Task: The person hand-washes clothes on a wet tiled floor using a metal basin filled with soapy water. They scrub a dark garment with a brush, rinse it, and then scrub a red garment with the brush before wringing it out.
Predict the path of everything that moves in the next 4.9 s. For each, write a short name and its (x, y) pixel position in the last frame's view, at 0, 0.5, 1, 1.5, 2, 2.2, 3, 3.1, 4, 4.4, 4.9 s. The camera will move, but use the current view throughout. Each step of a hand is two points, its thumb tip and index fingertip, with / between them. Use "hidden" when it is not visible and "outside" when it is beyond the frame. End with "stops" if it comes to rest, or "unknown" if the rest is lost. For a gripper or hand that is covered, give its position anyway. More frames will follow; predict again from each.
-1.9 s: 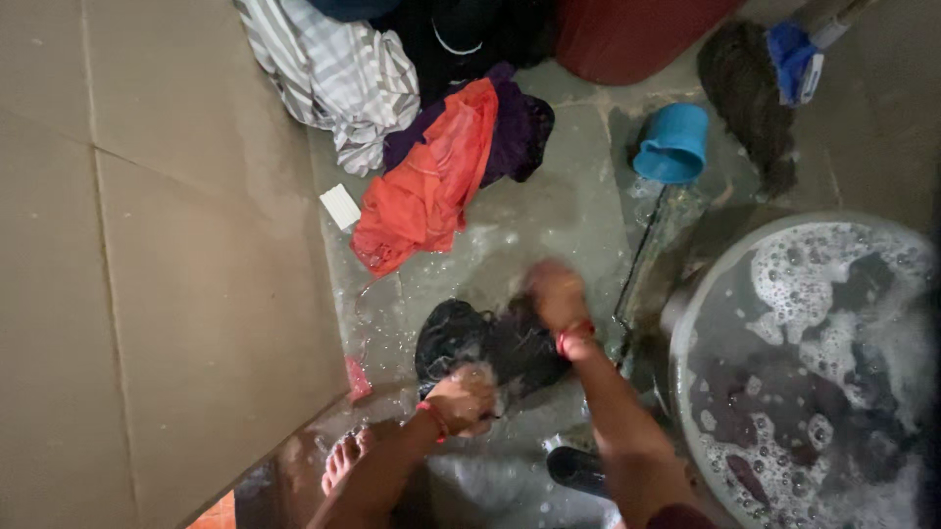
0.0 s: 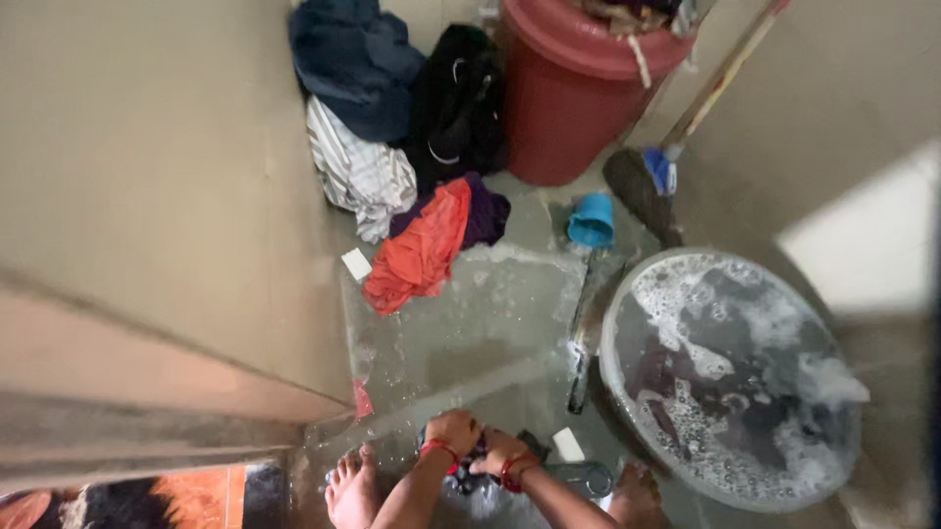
dark grey garment: (478, 463) (505, 289) (528, 322) (527, 318) (530, 319) (529, 313) (511, 304) (514, 309) (513, 307) (519, 296) (475, 336)
black scrub brush: (581, 479) (581, 479) (581, 479) (581, 479) (581, 479) (581, 479) (531, 397) (531, 384) (458, 364) (529, 310) (527, 295)
left hand: (481, 424)/(467, 423) (507, 371)/(495, 351) (522, 362)/(522, 360) (524, 431)/(514, 367) (528, 443)/(517, 368) (525, 442)/(514, 365) (513, 407)/(493, 366) (505, 402)/(497, 369) (425, 439)/(413, 439) (478, 395)/(476, 374) (437, 397)/(426, 384)
right hand: (466, 465)/(475, 436) (639, 301)/(652, 285) (595, 329)/(574, 330) outside outside (823, 301)/(835, 297) (531, 428)/(526, 393) (513, 403)/(524, 368) (474, 367)/(466, 348) (517, 324)/(520, 299) (516, 315)/(517, 293)

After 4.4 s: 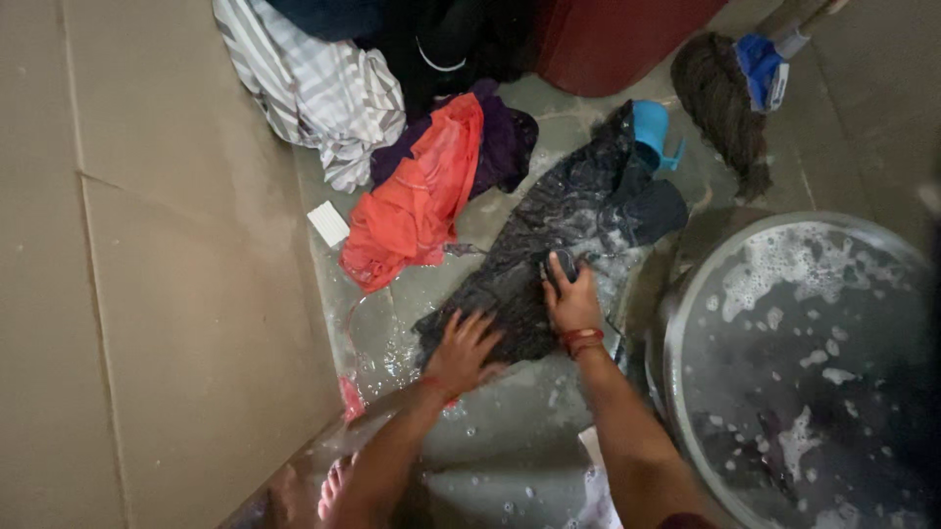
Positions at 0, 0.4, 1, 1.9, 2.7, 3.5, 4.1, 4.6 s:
dark grey garment: (544, 242) (488, 296) (478, 341) (474, 360) (481, 468) (567, 479) (622, 464) (790, 351)
black scrub brush: (560, 270) (557, 249) (549, 282) (546, 289) (589, 509) (581, 493) stops
left hand: (492, 371)/(488, 344) (441, 377)/(426, 359) (448, 415)/(442, 404) (444, 420)/(437, 411) (464, 440)/(469, 403) (554, 413)/(559, 366) (593, 408)/(601, 363) (503, 336)/(494, 320)
right hand: (541, 284)/(547, 252) (541, 270)/(542, 241) (529, 307)/(522, 279) (534, 313)/(538, 281) (544, 480)/(557, 451) (590, 369)/(575, 362) (661, 366)/(648, 368) (704, 348)/(764, 318)

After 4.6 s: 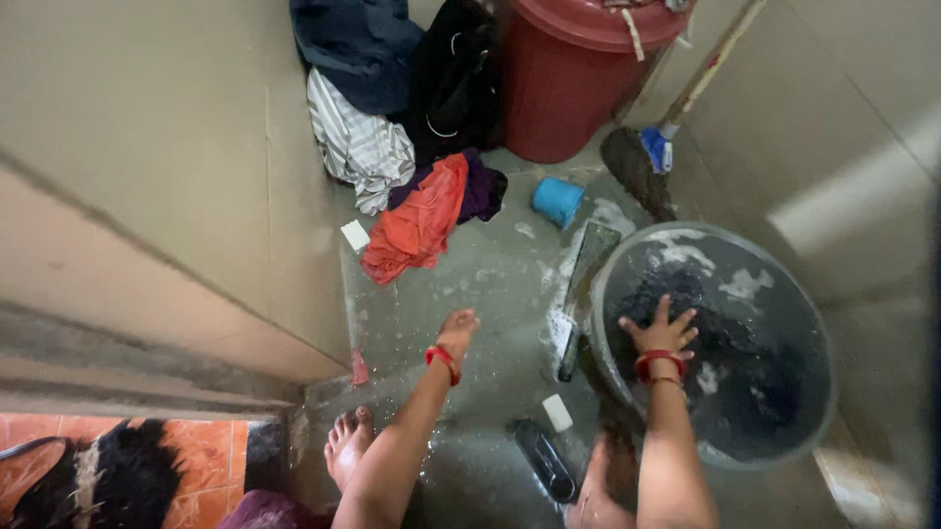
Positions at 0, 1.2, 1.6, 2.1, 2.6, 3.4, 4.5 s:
dark grey garment: (669, 306) (722, 317) stops
red garment: (416, 222) (492, 348) (500, 353) (497, 379) (483, 299) (456, 253) (513, 281)
left hand: (478, 316)/(472, 308) (528, 396)/(527, 390) (513, 318)/(521, 306) (518, 336)/(511, 327) (496, 236)/(501, 216) (380, 89)/(370, 96) (476, 357)/(480, 336)
right hand: (624, 323)/(663, 300) (616, 291)/(600, 287) (497, 382)/(498, 363) (512, 345)/(511, 332) (549, 285)/(548, 280) (554, 271)/(553, 268) (542, 335)/(547, 334)

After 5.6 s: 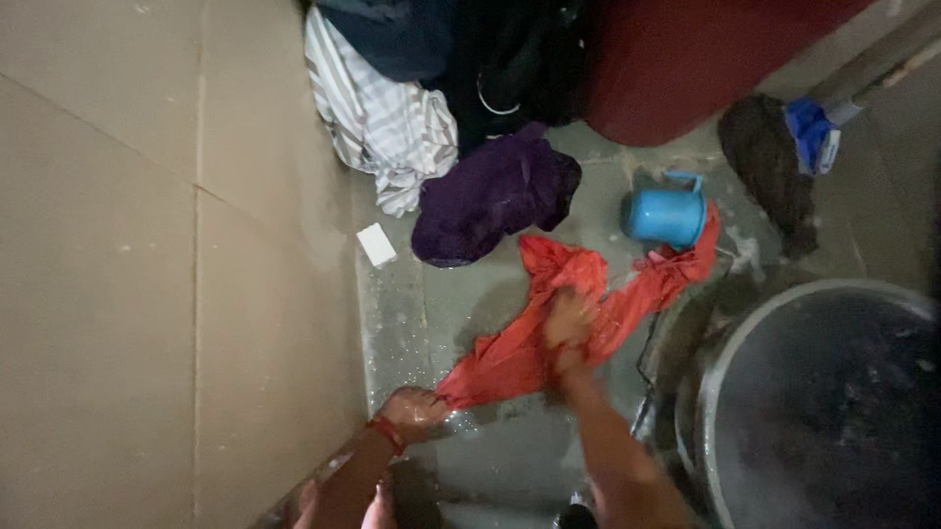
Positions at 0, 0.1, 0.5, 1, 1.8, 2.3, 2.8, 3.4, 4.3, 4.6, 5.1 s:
red garment: (551, 326) (566, 319) (556, 329) (557, 360) (559, 348) (549, 361) (560, 351) (542, 326) (487, 357) (496, 347) (486, 353)
left hand: (445, 426)/(439, 408) (444, 424)/(442, 407) (478, 418)/(477, 391) (492, 446)/(493, 424) (494, 438)/(481, 434) (493, 435)/(486, 428) (517, 439)/(527, 426) (522, 394)/(523, 362) (565, 306)/(570, 290) (557, 373)/(555, 338) (516, 416)/(523, 409)
right hand: (527, 307)/(537, 295) (482, 345)/(491, 325) (551, 359)/(575, 326) (498, 387)/(500, 367) (487, 357)/(482, 336) (558, 333)/(564, 312) (582, 342)/(589, 318) (560, 341)/(572, 314) (596, 340)/(603, 331) (594, 345)/(598, 335) (548, 356)/(550, 342)

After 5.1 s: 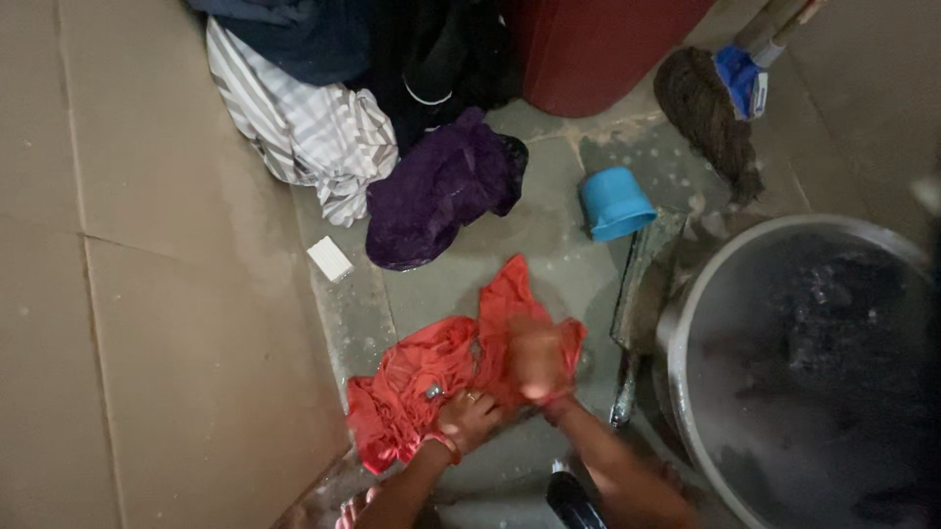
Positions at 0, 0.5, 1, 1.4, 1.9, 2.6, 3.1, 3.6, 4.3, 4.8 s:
red garment: (459, 363) (456, 349) (461, 343) (460, 350) (486, 387) (475, 382) (468, 387) (474, 393) (473, 379) (476, 391)
left hand: (498, 422)/(504, 413) (500, 433)/(494, 423) (503, 427)/(495, 423) (506, 428)/(503, 416) (456, 306)/(458, 294) (456, 403)/(450, 371) (433, 433)/(426, 431) (433, 423)/(424, 423) (467, 360)/(454, 333) (436, 340)/(421, 341)
right hand: (522, 355)/(521, 341) (511, 350)/(506, 334) (517, 343)/(517, 323) (516, 324)/(517, 303) (554, 317)/(563, 309) (546, 318)/(549, 305) (475, 332)/(474, 313) (459, 365)/(450, 348) (547, 337)/(545, 315) (535, 326)/(532, 320)

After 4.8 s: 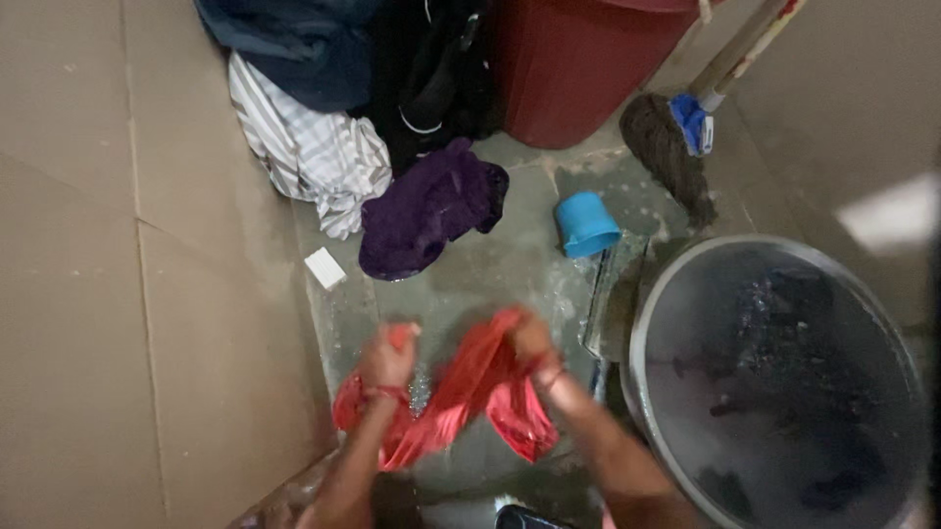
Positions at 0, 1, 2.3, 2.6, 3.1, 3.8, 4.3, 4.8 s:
red garment: (456, 389) (488, 276) (481, 293) (464, 302) (467, 301) (480, 297) (475, 304) (487, 345)
left hand: (417, 341)/(403, 342) (464, 403)/(465, 379) (422, 431)/(419, 423) (420, 429)/(416, 422) (416, 428)/(415, 421) (469, 362)/(468, 344) (457, 407)/(448, 379) (475, 417)/(459, 408)
right hand: (511, 328)/(508, 323) (530, 307)/(530, 300) (438, 366)/(441, 342) (486, 334)/(489, 322) (490, 316)/(494, 308) (515, 375)/(511, 343) (484, 328)/(480, 308) (555, 371)/(561, 358)

